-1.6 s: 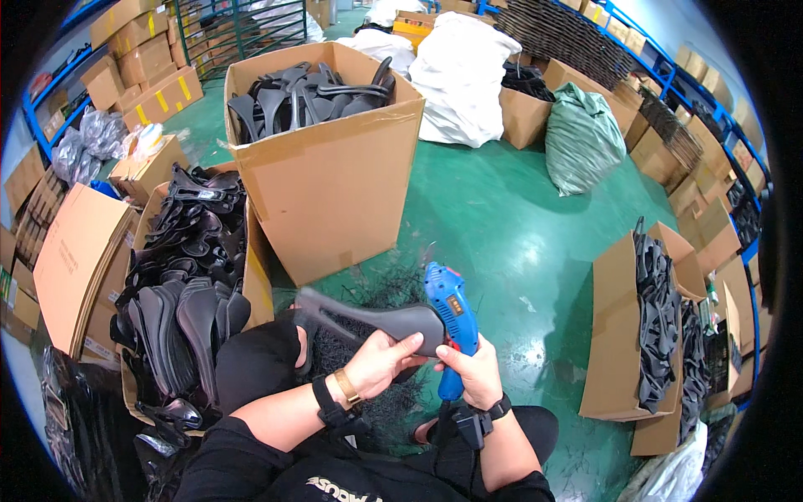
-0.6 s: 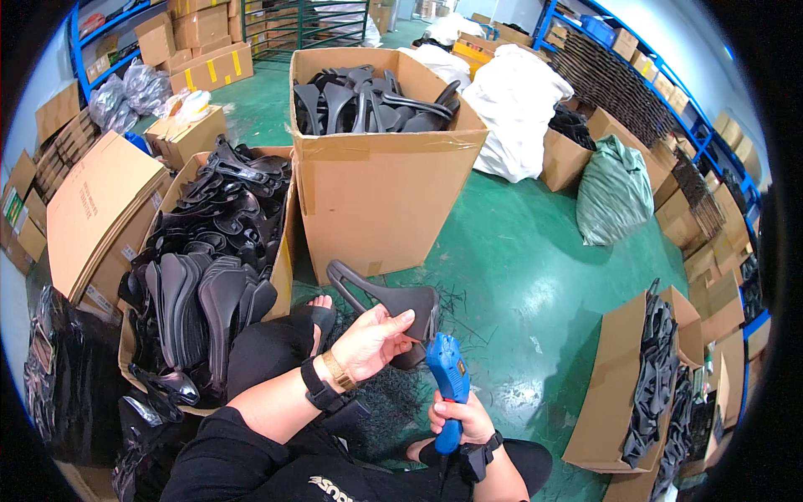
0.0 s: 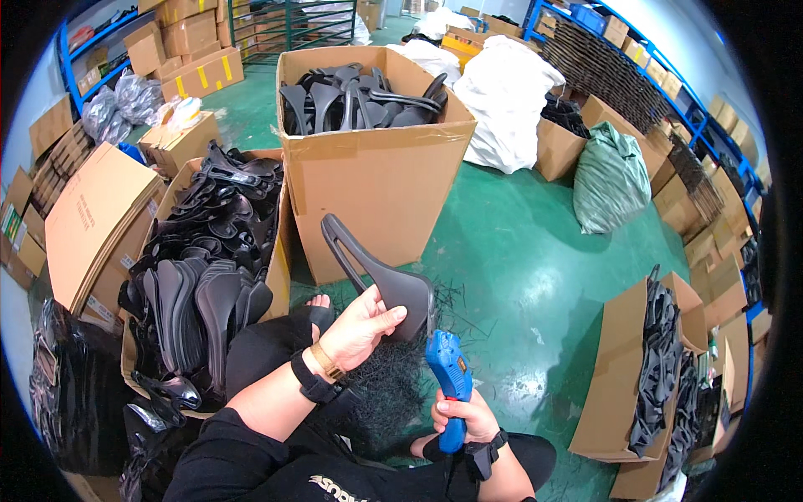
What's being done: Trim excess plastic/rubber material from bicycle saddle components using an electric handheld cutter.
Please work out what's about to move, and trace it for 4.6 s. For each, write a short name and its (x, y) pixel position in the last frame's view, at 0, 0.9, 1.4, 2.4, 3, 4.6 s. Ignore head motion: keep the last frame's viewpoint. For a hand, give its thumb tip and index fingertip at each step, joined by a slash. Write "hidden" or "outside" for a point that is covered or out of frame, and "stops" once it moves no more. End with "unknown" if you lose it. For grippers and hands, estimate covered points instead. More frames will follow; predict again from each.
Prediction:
blue electric cutter: (453, 379) (448, 378) (443, 384) (451, 371) (478, 347) (527, 336)
black split saddle piece: (390, 286) (383, 275) (389, 271) (417, 323) (429, 347) (430, 330)
left hand: (405, 313)/(412, 296) (387, 287)/(397, 277) (389, 292)/(400, 285) (411, 336)/(412, 341) (417, 358)/(422, 366) (412, 363)/(427, 349)
right hand: (439, 406)/(442, 405) (435, 406)/(437, 403) (431, 412)/(433, 409) (434, 401)/(436, 397) (460, 375)/(461, 376) (502, 360)/(507, 349)

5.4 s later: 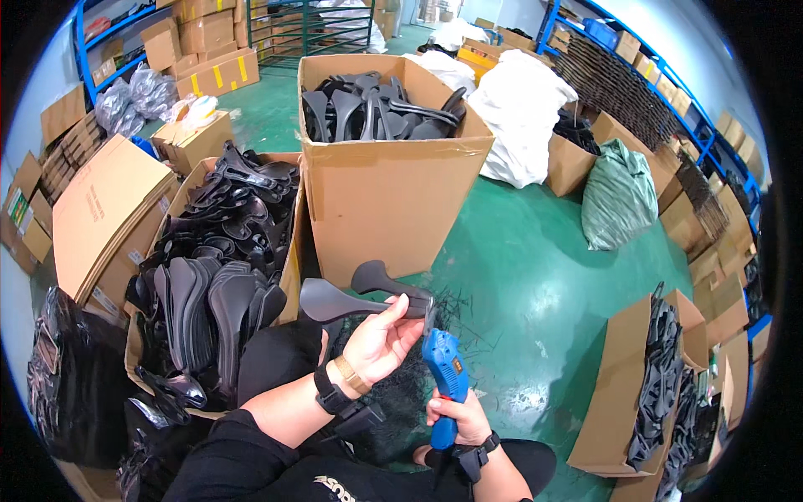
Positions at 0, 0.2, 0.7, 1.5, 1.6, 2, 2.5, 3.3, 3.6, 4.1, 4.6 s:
blue electric cutter: (449, 376) (450, 373) (457, 383) (458, 385) (459, 384) (480, 360) (534, 338) (452, 390) (461, 381) (466, 379) (452, 388)
black split saddle piece: (370, 297) (374, 300) (385, 277) (417, 292) (418, 293) (426, 318) (469, 358) (411, 341) (421, 355) (410, 313) (415, 324)
left hand: (398, 301)/(403, 302) (404, 309)/(414, 307) (409, 303)/(417, 286) (424, 330)/(435, 302) (426, 332)/(437, 304) (430, 355)/(446, 329) (422, 372)/(417, 334) (404, 304)/(407, 288) (416, 316)/(414, 300) (404, 296)/(419, 287) (412, 308)/(419, 312)
right hand: (432, 402)/(436, 397) (431, 400)/(436, 396) (441, 412)/(444, 410) (443, 416)/(443, 414) (445, 414)/(444, 412) (458, 385)/(459, 384) (508, 359)/(516, 347) (441, 418)/(441, 414) (444, 406)/(447, 405) (452, 402)/(454, 401) (438, 414)/(441, 411)

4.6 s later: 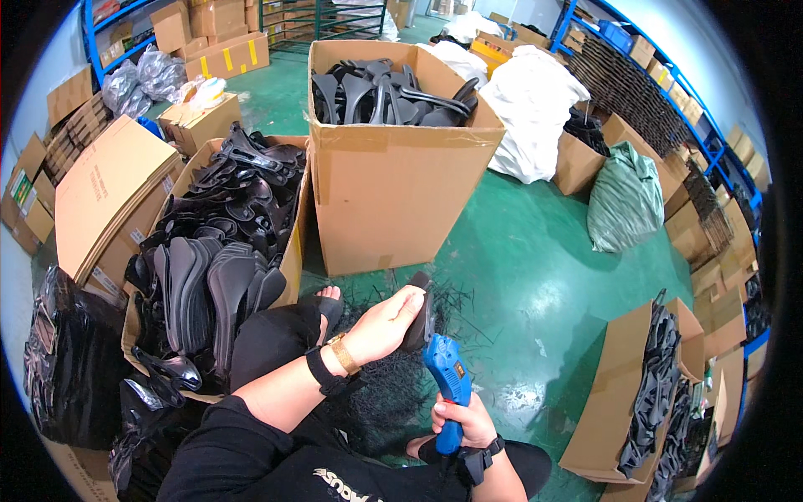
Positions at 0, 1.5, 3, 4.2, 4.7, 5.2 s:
blue electric cutter: (452, 382) (492, 348) (434, 388) (449, 379) (461, 370) (481, 360)
black split saddle piece: (418, 314) (443, 329) (391, 270) (415, 320) (416, 344) (440, 328)
left hand: (416, 297)/(422, 302) (420, 331)/(426, 312) (390, 272)/(406, 299) (429, 336)/(433, 322) (418, 362)/(420, 362) (404, 328)/(417, 296)
right hand: (436, 407)/(439, 404) (471, 368)/(476, 359) (422, 418)/(421, 412) (436, 408)/(434, 405) (443, 395)/(442, 393) (463, 379)/(470, 374)

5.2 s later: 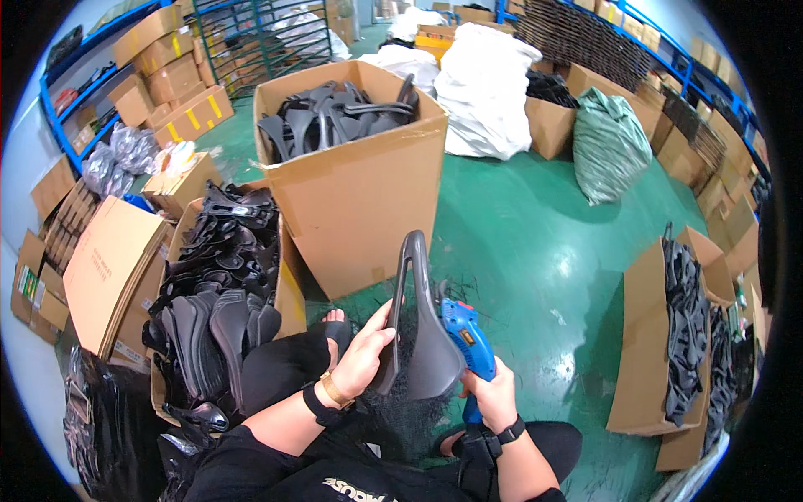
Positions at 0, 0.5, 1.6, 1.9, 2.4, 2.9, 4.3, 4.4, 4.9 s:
blue electric cutter: (474, 349) (497, 342) (465, 347) (453, 357) (453, 349) (442, 387) (450, 356) (448, 366) (443, 372)
black split saddle piece: (420, 326) (323, 109) stops
black split saddle piece: (228, 333) hidden (302, 269) (393, 304) (374, 300) (364, 274) (365, 335) (363, 339) (374, 360)
left hand: (389, 334)/(396, 301) (283, 182)/(295, 170) (349, 313)/(357, 303) (438, 349)/(444, 342) (419, 331)/(420, 341) (385, 300)/(403, 293) (359, 293)/(389, 308) (362, 293)/(387, 309) (385, 309)/(406, 334)
right hand: (459, 372)/(466, 364) (483, 368)/(490, 363) (456, 375)/(459, 369) (435, 375)/(439, 359) (445, 379)/(440, 365) (434, 417)/(436, 413) (436, 386)/(438, 379) (440, 390)/(443, 389) (432, 403)/(437, 400)

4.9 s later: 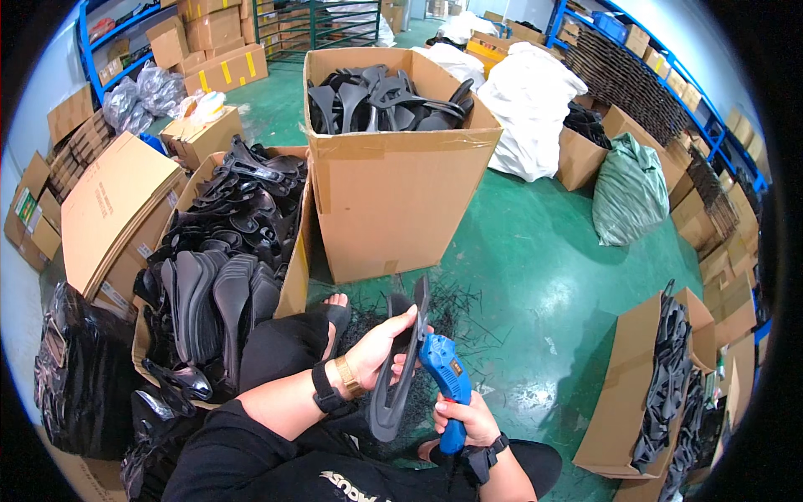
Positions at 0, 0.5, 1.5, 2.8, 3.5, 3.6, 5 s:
blue electric cutter: (452, 379) (474, 369) (507, 347) (457, 379) (466, 379) (465, 380) (460, 384)
black split saddle piece: (401, 358) (404, 362) (447, 353) (408, 297) (407, 286) (406, 285) (431, 303)
left hand: (413, 307)/(428, 335) (420, 321)/(435, 345) (448, 370)/(447, 344) (411, 306)/(412, 315) (419, 317)/(433, 297) (419, 316)/(432, 296) (419, 314)/(423, 321)
right hand: (437, 407)/(440, 405) (459, 397)/(460, 396) (483, 377)/(487, 363) (440, 407)/(445, 405) (453, 406)/(456, 406) (451, 407)/(454, 406) (445, 414)/(447, 409)

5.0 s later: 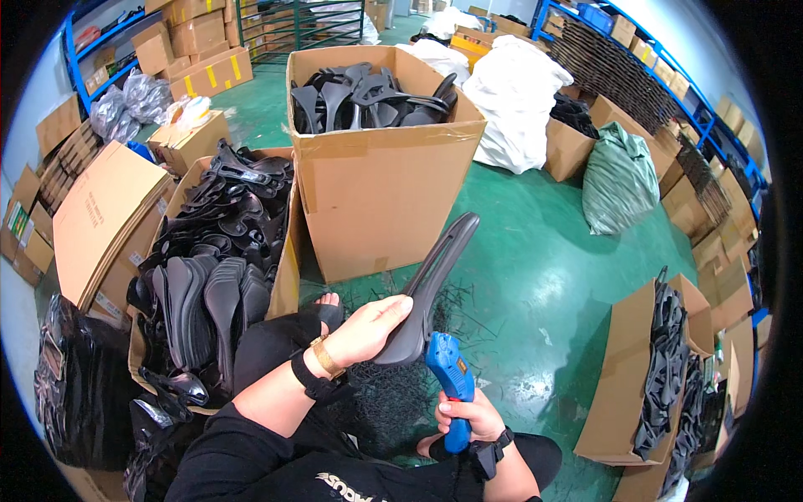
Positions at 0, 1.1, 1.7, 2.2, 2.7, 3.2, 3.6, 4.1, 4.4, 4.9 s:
blue electric cutter: (454, 379) (514, 336) (510, 322) (468, 355) (460, 358) (454, 377) (456, 375) (502, 337) (549, 327) (489, 347)
black split saddle piece: (422, 299) (440, 350) (411, 325) (376, 274) (389, 274) (398, 246) (414, 261) (437, 291) (480, 339) (424, 336)
left hand: (410, 311)/(414, 318) (420, 354)/(423, 370) (459, 364)/(467, 356) (406, 287)/(416, 282) (416, 295)/(427, 290) (410, 285)/(422, 267) (420, 305)/(436, 284) (430, 342)/(449, 322) (444, 394)/(457, 356) (426, 308)/(427, 296)
right hand: (440, 410)/(443, 405) (491, 363)/(492, 361) (486, 351)/(493, 337) (449, 379)/(451, 376) (437, 387)/(441, 384) (439, 406)/(442, 405) (440, 406)/(443, 405) (483, 364)/(481, 363) (526, 347)/(528, 338) (477, 372)/(472, 365)

